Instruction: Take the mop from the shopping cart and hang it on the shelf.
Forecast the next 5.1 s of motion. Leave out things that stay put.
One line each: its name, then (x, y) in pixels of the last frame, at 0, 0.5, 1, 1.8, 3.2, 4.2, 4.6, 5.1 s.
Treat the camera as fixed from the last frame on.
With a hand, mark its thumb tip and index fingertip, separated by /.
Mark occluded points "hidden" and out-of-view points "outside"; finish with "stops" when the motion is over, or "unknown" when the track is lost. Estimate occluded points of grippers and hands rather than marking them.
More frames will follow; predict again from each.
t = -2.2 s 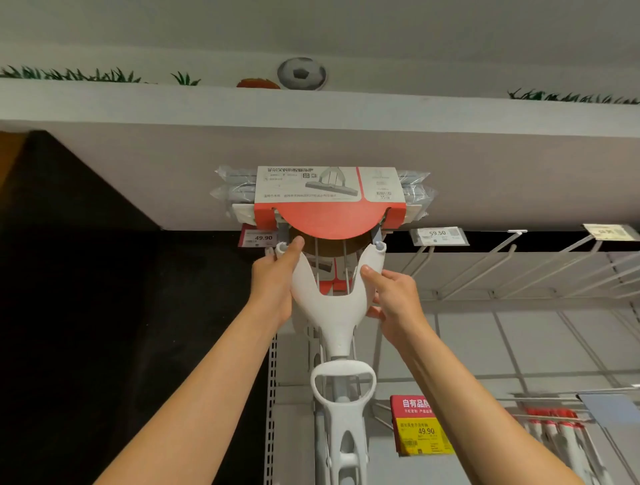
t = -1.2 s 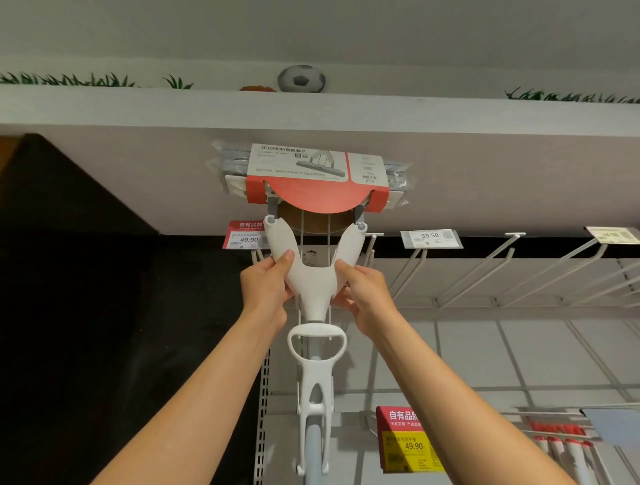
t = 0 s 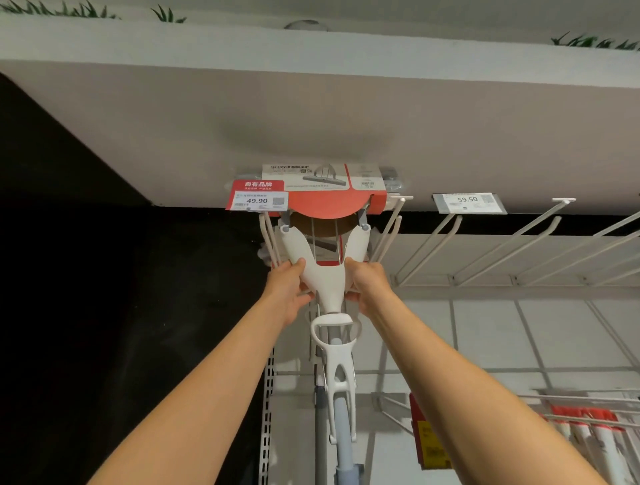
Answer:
sponge mop with plastic-wrapped red grip: (336, 350) (329, 382) (322, 395) (321, 424) (319, 421) (316, 434) stops
left hand: (303, 263)/(301, 260) (299, 300)/(300, 298) (285, 312)/(304, 324) (297, 444)/(314, 446) outside outside outside unknown
right hand: (346, 264)/(346, 265) (334, 306)/(333, 302) (339, 311)/(331, 317) (338, 441)/(329, 438) (319, 473)/(315, 475) outside outside unknown

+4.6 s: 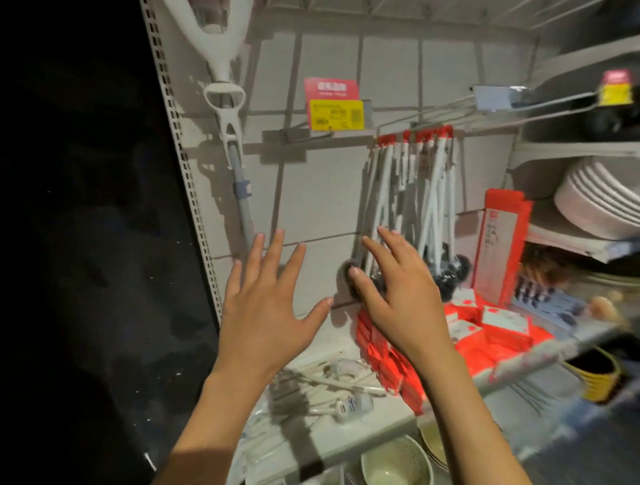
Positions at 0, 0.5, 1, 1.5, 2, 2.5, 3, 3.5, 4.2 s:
left hand: (329, 296)/(299, 240) outside unknown
right hand: (353, 266)/(362, 238) outside unknown

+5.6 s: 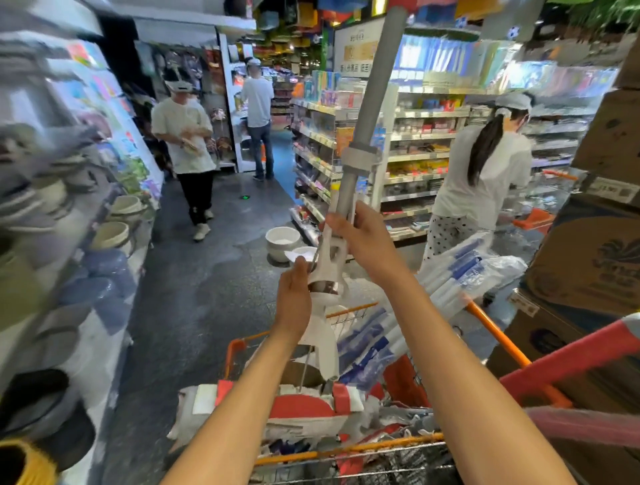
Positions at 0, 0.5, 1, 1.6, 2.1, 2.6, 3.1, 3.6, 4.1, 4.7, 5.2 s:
sponge mop with red grip: (347, 195) (286, 257) (125, 418) hidden hidden hidden hidden hidden hidden hidden hidden
left hand: (299, 258)/(327, 270) (230, 331)/(244, 373) outside unknown
right hand: (328, 216)/(327, 219) (259, 279)/(269, 287) outside unknown

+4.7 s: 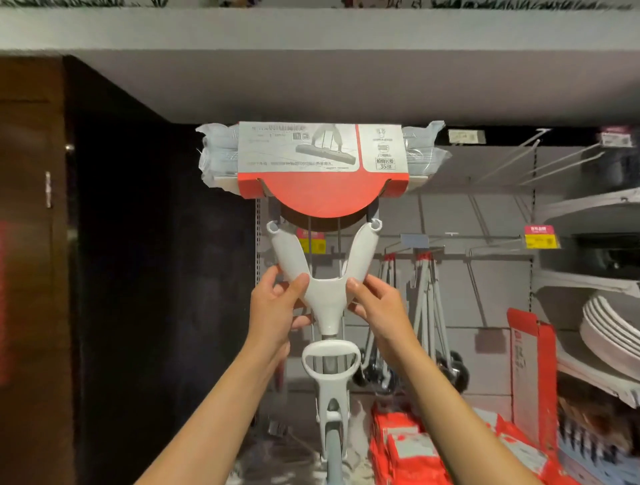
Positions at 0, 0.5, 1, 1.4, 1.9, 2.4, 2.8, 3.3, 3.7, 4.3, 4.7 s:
sponge mop with red grip: (331, 370) (307, 303) (311, 252) (300, 225) (276, 211) (274, 207) (280, 204) (278, 211) (276, 223) (275, 235) (276, 239)
left hand: (305, 274)/(298, 265) (289, 227)/(285, 221) (299, 198)/(294, 186) (282, 175)/(284, 170) (261, 164)/(260, 158) (260, 165)/(259, 157) (266, 164)/(268, 160) (253, 166)/(264, 169) (252, 182)/(264, 183) (255, 195)/(262, 193) (269, 218)/(274, 218)
right hand: (348, 280)/(341, 278) (317, 253)/(311, 259) (317, 209)/(316, 223) (304, 184)/(299, 195) (279, 172)/(275, 178) (276, 174)/(271, 178) (283, 171)/(280, 175) (280, 180)/(278, 183) (280, 197)/(275, 201) (282, 209)/(277, 210) (278, 219)/(276, 215)

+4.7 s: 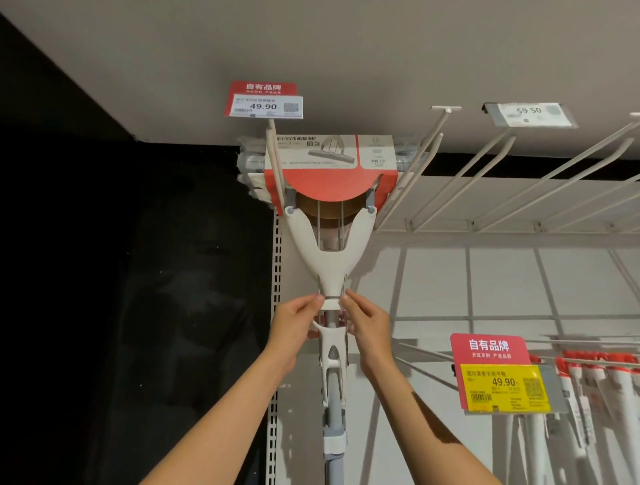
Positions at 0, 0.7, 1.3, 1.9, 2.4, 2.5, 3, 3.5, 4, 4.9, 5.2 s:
sponge mop with red grip: (333, 340) (332, 347) (333, 375) (333, 375) (333, 375) hidden hidden hidden hidden hidden hidden
left hand: (319, 297)/(330, 296) (317, 306)/(325, 301) (305, 369)/(326, 359) outside unknown
right hand: (340, 299)/(337, 290) (346, 307)/(336, 310) (363, 374)/(368, 349) outside unknown

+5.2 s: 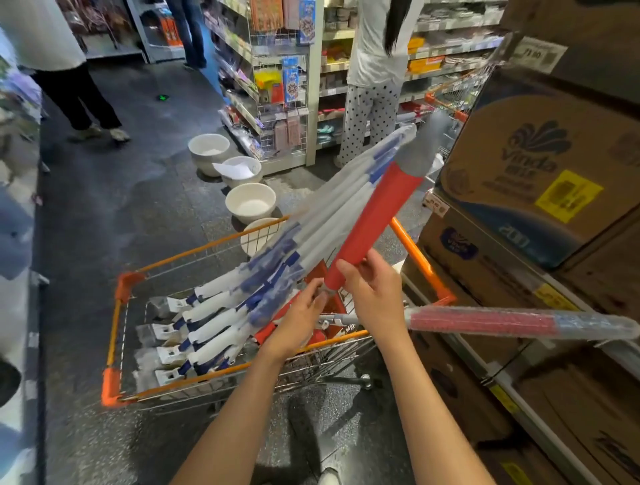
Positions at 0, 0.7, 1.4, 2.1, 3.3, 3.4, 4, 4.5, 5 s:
sponge mop with red grip: (332, 285) (289, 260) (328, 274) (331, 311) stops
sponge mop with plastic-wrapped red grip: (355, 319) (355, 319) (355, 319) (390, 323) (362, 278) (358, 273) (340, 262) (333, 238) (362, 206)
left hand: (333, 284)/(338, 275) (289, 253)/(299, 248) (340, 273)/(337, 259) (409, 333)/(408, 332) (383, 278)/(391, 274) (380, 271)/(386, 266) (365, 251)/(377, 245) (349, 238)/(368, 233) (388, 211)/(404, 204)
right hand: (339, 258)/(339, 255) (289, 216)/(282, 209) (346, 253)/(339, 244) (485, 295)/(483, 301) (445, 259)/(442, 268) (435, 249)/(438, 262) (392, 238)/(395, 230) (399, 163)/(400, 160) (432, 145)/(445, 136)

